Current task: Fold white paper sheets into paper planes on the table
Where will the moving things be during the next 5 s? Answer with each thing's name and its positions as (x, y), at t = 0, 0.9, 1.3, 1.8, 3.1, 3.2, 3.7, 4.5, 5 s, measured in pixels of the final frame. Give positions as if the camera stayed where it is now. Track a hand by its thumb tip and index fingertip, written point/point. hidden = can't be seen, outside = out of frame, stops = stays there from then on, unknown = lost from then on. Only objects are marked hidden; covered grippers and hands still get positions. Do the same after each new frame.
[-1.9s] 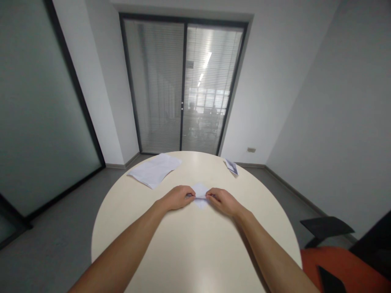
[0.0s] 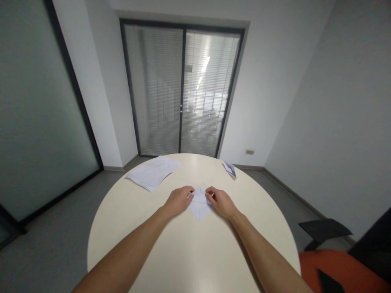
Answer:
left hand: (192, 195)/(195, 192) (195, 199)/(199, 198) (196, 200)/(199, 199) (196, 199)/(199, 199) (193, 201)/(198, 201) (193, 201)/(198, 201) (193, 201)/(198, 201) (193, 201)/(195, 203) (196, 202)/(197, 204)
right hand: (207, 194)/(205, 195) (206, 196)/(204, 194) (203, 200)/(197, 196) (205, 199)/(199, 198) (210, 201)/(206, 201) (209, 200)/(206, 200) (208, 198)/(205, 200) (212, 201)/(208, 202) (211, 197)/(210, 198)

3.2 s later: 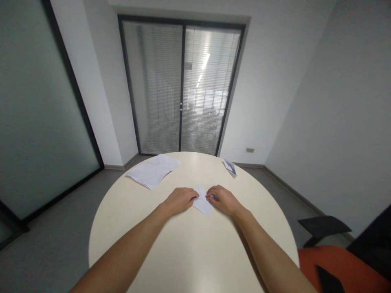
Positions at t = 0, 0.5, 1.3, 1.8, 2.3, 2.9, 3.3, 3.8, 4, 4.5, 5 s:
folded white paper: (203, 200) (202, 201) (203, 200) (203, 202) (202, 205) (204, 205) (205, 190) (204, 187) (204, 189) (201, 193) (201, 195)
left hand: (194, 199)/(198, 198) (194, 199)/(198, 199) (193, 199)/(195, 201) (197, 200)/(198, 202) (197, 198)/(200, 196) (196, 196)/(198, 194) (192, 189)/(193, 188) (191, 186)/(192, 183) (190, 187)/(192, 187) (186, 193)/(190, 195) (186, 197)/(190, 199)
right hand: (210, 198)/(206, 198) (208, 196)/(206, 198) (212, 199)/(209, 200) (212, 195)/(210, 196) (209, 196)/(209, 194) (205, 192)/(203, 185) (207, 191)/(217, 173) (210, 191)/(207, 190) (213, 193)/(207, 191) (216, 198)/(206, 193) (217, 199)/(205, 197)

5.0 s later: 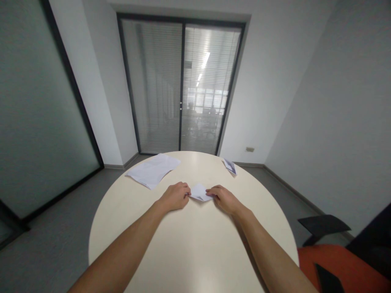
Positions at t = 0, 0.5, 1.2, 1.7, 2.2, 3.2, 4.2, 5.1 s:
folded white paper: (200, 193) (200, 197) (201, 203) (201, 202) (200, 201) (200, 194) (200, 192) (201, 191)
left hand: (186, 196)/(190, 197) (194, 198)/(198, 195) (195, 203)/(198, 201) (195, 198)/(198, 198) (194, 205)/(197, 201) (195, 198)/(195, 197) (194, 195)/(192, 197) (191, 191)/(193, 190)
right hand: (217, 197)/(205, 195) (212, 198)/(204, 197) (207, 200)/(201, 197) (206, 199)/(199, 194) (208, 200)/(205, 201) (206, 201)/(202, 198) (210, 201)/(208, 201) (210, 194)/(211, 199)

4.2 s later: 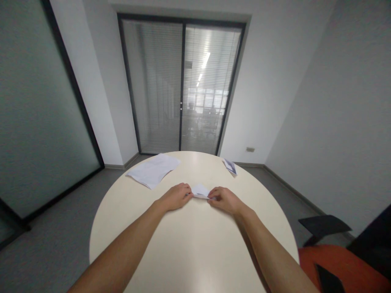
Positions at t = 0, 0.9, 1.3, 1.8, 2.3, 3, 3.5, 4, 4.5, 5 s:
left hand: (193, 195)/(192, 197) (191, 191)/(193, 191) (190, 192)/(193, 187) (189, 193)/(196, 190) (190, 193)/(196, 193) (193, 194)/(196, 194) (194, 194)/(196, 194) (197, 200)/(201, 193) (196, 200)/(200, 197) (195, 199)/(198, 192)
right hand: (209, 201)/(207, 201) (209, 194)/(211, 199) (209, 191)/(210, 197) (208, 191)/(205, 191) (209, 191)/(204, 189) (208, 192)/(203, 191) (204, 196)/(197, 192) (204, 201)/(199, 198) (209, 202)/(206, 202) (208, 200)/(205, 201)

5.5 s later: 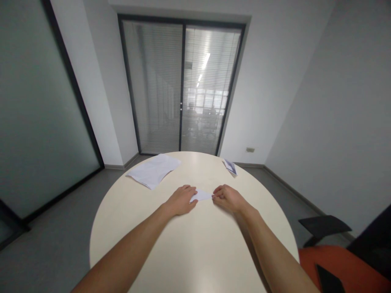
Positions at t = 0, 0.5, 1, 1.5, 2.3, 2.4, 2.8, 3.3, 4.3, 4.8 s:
right hand: (215, 197)/(213, 201) (207, 203)/(204, 203) (212, 197)/(211, 200) (208, 201)/(202, 198) (207, 198)/(203, 196) (208, 198)/(203, 196) (209, 197)/(203, 193) (211, 192)/(205, 189) (214, 190)/(205, 184) (213, 190)/(204, 185)

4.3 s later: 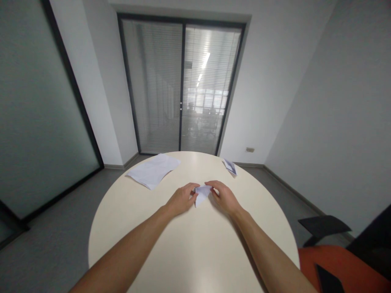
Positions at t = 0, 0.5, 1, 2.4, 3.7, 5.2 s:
left hand: (196, 194)/(200, 187) (197, 196)/(202, 191) (196, 195)/(201, 192) (198, 203)/(204, 200) (199, 204)/(201, 198) (199, 202)/(198, 202)
right hand: (213, 191)/(205, 184) (213, 191)/(203, 186) (212, 194)/(202, 189) (207, 203)/(204, 200) (205, 206)/(199, 197) (205, 205)/(203, 206)

